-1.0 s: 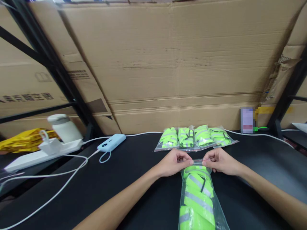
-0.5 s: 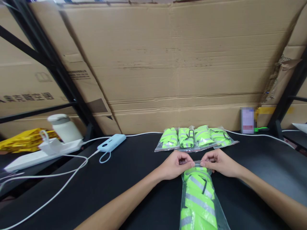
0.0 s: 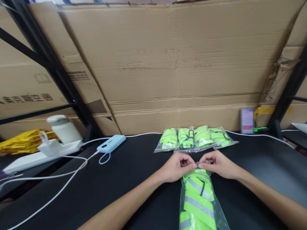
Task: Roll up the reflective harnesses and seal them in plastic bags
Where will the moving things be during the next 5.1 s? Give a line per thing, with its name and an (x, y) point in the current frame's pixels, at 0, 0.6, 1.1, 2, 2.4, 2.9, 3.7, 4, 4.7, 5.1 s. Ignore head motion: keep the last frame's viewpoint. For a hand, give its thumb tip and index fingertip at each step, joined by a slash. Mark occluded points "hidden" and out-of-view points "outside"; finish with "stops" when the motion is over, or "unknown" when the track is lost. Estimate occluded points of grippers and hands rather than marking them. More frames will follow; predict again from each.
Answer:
left hand: (199, 167)/(196, 171) (201, 168)/(198, 170) (200, 167)/(196, 169) (195, 163)/(196, 163) (194, 164)/(194, 165) (194, 164)/(193, 165) (193, 166)/(192, 166) (194, 167)/(190, 167) (195, 164)/(193, 166) (196, 164)/(195, 166)
right hand: (198, 168)/(199, 170) (197, 170)/(200, 172) (198, 169)/(202, 170) (199, 163)/(199, 167) (198, 166)/(200, 168) (198, 166)/(196, 165) (198, 165)/(198, 164) (198, 164)/(197, 165) (198, 162)/(197, 162) (197, 166)/(199, 169)

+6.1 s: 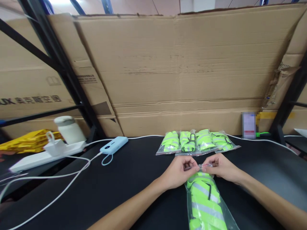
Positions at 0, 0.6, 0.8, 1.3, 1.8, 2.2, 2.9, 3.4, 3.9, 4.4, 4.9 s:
clear bag with neon green reflective harness: (205, 205) (205, 203) (205, 204) (204, 204) (204, 202) (203, 205) (206, 206) (199, 180) (220, 146) (195, 147) (195, 138)
left hand: (202, 169)/(198, 172) (200, 170)/(195, 170) (201, 169)/(196, 169) (200, 170)/(193, 164) (199, 166)/(195, 161) (200, 168)/(195, 171) (203, 166)/(196, 176) (184, 144)/(183, 154) (187, 150)/(191, 156) (195, 152)/(188, 154) (191, 146)/(188, 145)
right hand: (200, 174)/(202, 172) (201, 169)/(203, 171) (201, 172)/(203, 171) (200, 171)/(200, 171) (200, 164)/(203, 171) (199, 167)/(202, 175) (199, 165)/(203, 174) (204, 179)/(195, 171) (215, 149)/(216, 137) (209, 147)/(196, 139) (201, 156)/(191, 144)

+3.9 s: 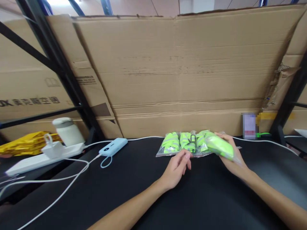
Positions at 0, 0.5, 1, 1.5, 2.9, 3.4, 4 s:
clear bag with neon green reflective harness: (221, 148) (195, 148) (195, 139) stops
left hand: (188, 151)/(192, 157) (196, 153)/(189, 155) (191, 147)/(188, 147) (194, 158)/(192, 140) (197, 166)/(200, 164) (197, 166)/(200, 164) (193, 159)/(196, 158)
right hand: (216, 150)/(217, 138) (210, 148)/(196, 140) (201, 157)/(191, 146) (203, 154)/(196, 144) (203, 155)/(200, 157) (203, 155)/(200, 157) (204, 155)/(198, 153)

